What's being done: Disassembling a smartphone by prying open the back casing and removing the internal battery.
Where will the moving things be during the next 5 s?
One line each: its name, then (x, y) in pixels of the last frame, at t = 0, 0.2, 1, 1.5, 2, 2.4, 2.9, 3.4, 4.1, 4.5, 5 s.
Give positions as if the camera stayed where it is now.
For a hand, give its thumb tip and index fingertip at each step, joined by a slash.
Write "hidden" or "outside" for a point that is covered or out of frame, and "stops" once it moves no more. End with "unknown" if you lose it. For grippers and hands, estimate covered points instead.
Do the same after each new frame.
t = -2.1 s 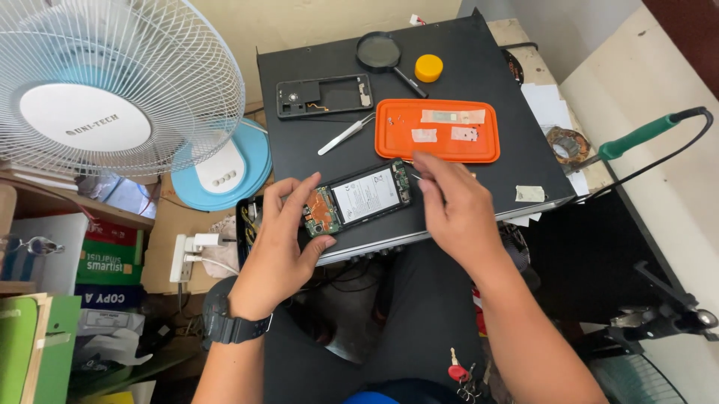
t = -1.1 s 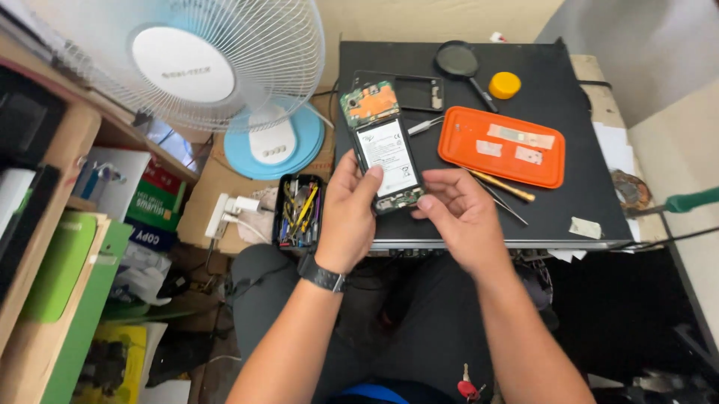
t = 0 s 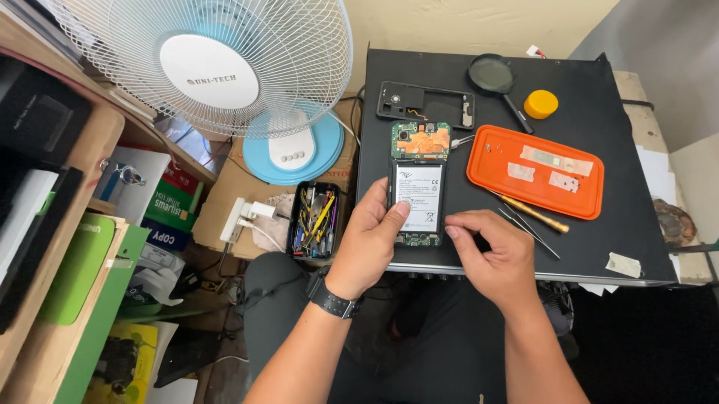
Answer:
left hand: (405, 201)/(412, 173) (405, 200)/(412, 174) (406, 201)/(413, 176) (405, 201)/(414, 176) (408, 201)/(414, 174) (406, 200)/(413, 173) (407, 201)/(413, 174) (406, 201)/(412, 175) (411, 206)/(408, 174) (412, 211)/(411, 176) (416, 212)/(414, 176)

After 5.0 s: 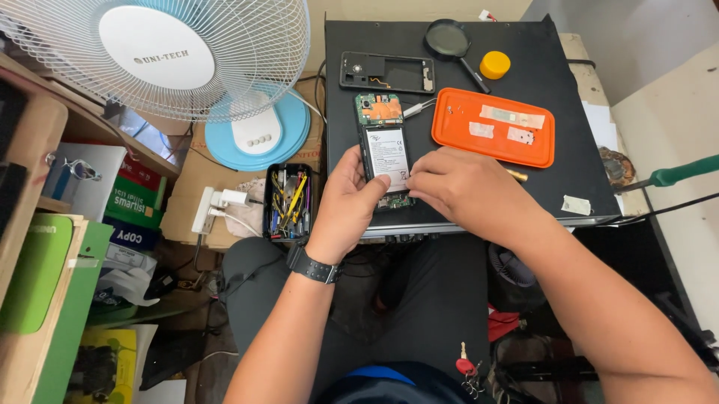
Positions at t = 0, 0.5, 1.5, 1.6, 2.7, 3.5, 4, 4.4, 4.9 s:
opened smartphone with exposed battery: (385, 151) (385, 152) (381, 151) (381, 151) (384, 150) (380, 150) (364, 142) (363, 156) (397, 181)
left hand: (386, 176)/(381, 142) (386, 176)/(380, 142) (388, 173)/(381, 145) (388, 173)/(381, 145) (387, 174)/(381, 144) (385, 172)/(377, 142) (381, 169)/(358, 135) (366, 176)/(343, 143) (399, 208)/(401, 164)
right hand: (413, 190)/(414, 189) (414, 191)/(416, 189) (419, 195)/(413, 186) (419, 195)/(413, 187) (422, 178)/(413, 177) (413, 182)/(405, 177) (384, 200)/(401, 148) (386, 202)/(384, 146) (412, 211)/(396, 162)

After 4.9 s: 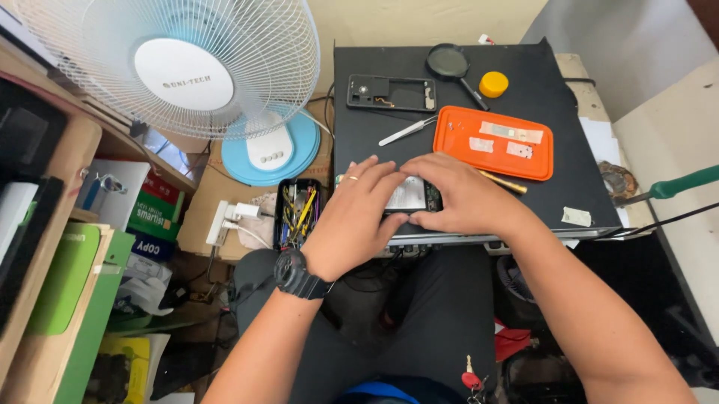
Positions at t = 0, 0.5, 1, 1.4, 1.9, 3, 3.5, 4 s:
straight metal tweezers: (487, 182) (485, 169) (499, 175) (508, 170) (497, 167) (470, 191) (470, 189) (477, 184)
left hand: (401, 218)/(403, 176) (402, 213)/(403, 184) (426, 215)/(421, 185) (441, 233)/(428, 183) (442, 241)/(430, 182) (439, 241)/(420, 174) stops
right hand: (414, 222)/(398, 175) (479, 189)/(479, 169) (503, 196)/(492, 187) (510, 182)/(509, 176) (521, 166)/(513, 167) (455, 207)/(466, 203) stops

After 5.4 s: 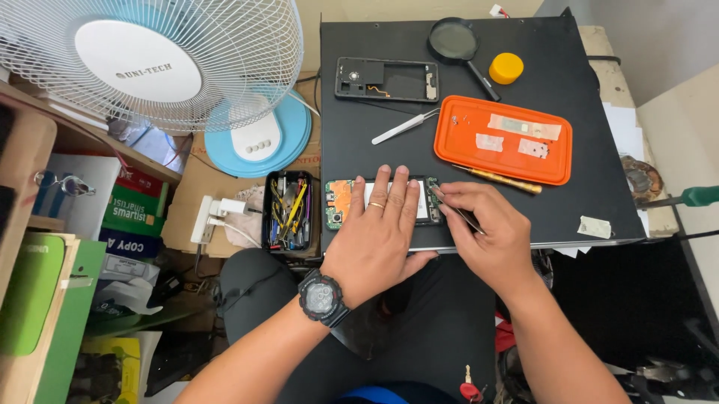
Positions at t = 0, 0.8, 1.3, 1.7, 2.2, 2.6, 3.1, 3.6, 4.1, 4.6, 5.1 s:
straight metal tweezers: (464, 217) (458, 222) (458, 217) (455, 222) (452, 220) (439, 207) (444, 224) (457, 220) (490, 196) (492, 197) (501, 183)
left hand: (436, 253)/(417, 182) (435, 252)/(417, 183) (435, 252)/(416, 183) (432, 257)/(419, 182) (431, 258)/(424, 181) (431, 256)/(423, 183) (430, 257)/(424, 184) (432, 255)/(418, 172) (430, 254)/(427, 195) (432, 255)/(421, 173) (448, 258)/(433, 182)
right hand: (444, 206)/(444, 201) (444, 208)/(441, 206) (444, 207)/(439, 200) (441, 209)/(436, 205) (441, 210)/(437, 207) (444, 210)/(435, 208) (435, 221)/(434, 208) (445, 217)/(440, 198) (476, 201)/(483, 185) (484, 204)/(512, 174) (502, 191)/(491, 172)

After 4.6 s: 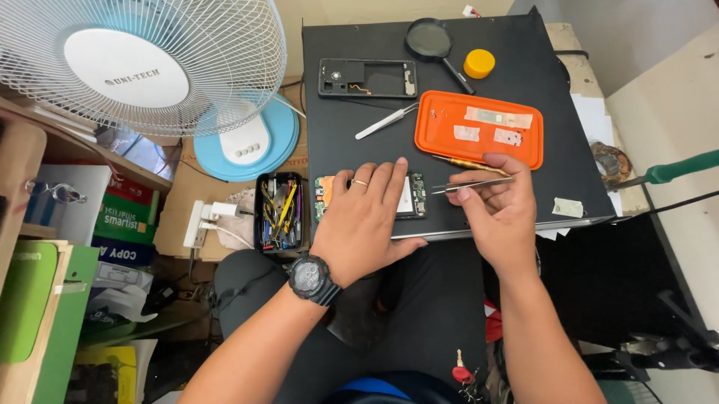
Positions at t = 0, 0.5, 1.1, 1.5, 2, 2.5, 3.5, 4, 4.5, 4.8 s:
straight metal tweezers: (472, 185) (479, 171) (455, 170) (465, 174) stops
black power cord with plug: hidden hidden hidden hidden hidden hidden (506, 253) (557, 314) (503, 319) (535, 368)
left hand: (418, 242)/(403, 164) (430, 241)/(412, 169) (209, 305)/(209, 295) (203, 318)/(209, 305) (205, 332)/(210, 322) (365, 307)/(370, 301) (478, 274)/(478, 245) (559, 333)/(539, 320) (490, 285)/(508, 281) (511, 403)/(521, 394)
right hand: (463, 190)/(488, 160) (479, 177)/(468, 160) (463, 181)/(460, 172) (323, 312)/(316, 315) (395, 274)/(378, 271) (530, 255)/(543, 244) (503, 256)/(496, 243) (503, 331)/(499, 305) (488, 331)/(470, 325) (597, 301)/(586, 269)

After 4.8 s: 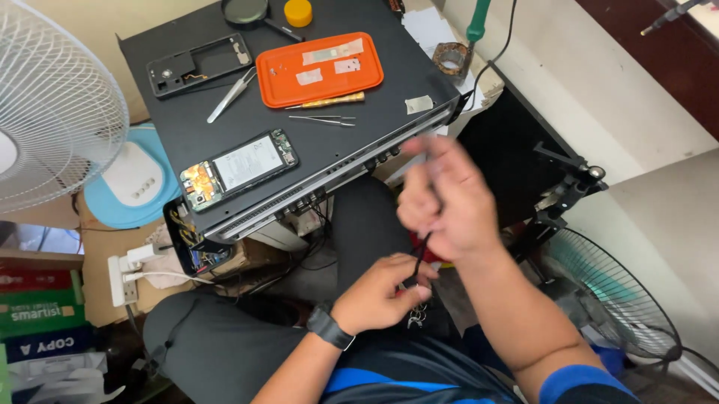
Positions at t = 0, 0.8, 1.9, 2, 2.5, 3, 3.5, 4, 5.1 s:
black power cord with plug: (422, 247) (349, 223) (149, 303) (132, 309) (145, 286) (137, 287) (129, 292) (162, 289) (199, 373)
left hand: (430, 289)/(436, 278) (321, 277)/(318, 239) (189, 313)/(197, 305) (178, 320)/(186, 313) (101, 314)/(92, 301) (116, 301)/(109, 293) (115, 300)/(113, 293) (110, 305)/(91, 305) (183, 376)/(169, 360)
right hand: (429, 163)/(407, 140) (323, 242)/(311, 240) (156, 293)/(152, 286) (145, 304)/(141, 294) (148, 281)/(142, 278) (138, 286)/(140, 279) (133, 290)/(134, 286) (189, 296)/(182, 296) (244, 387)/(223, 382)

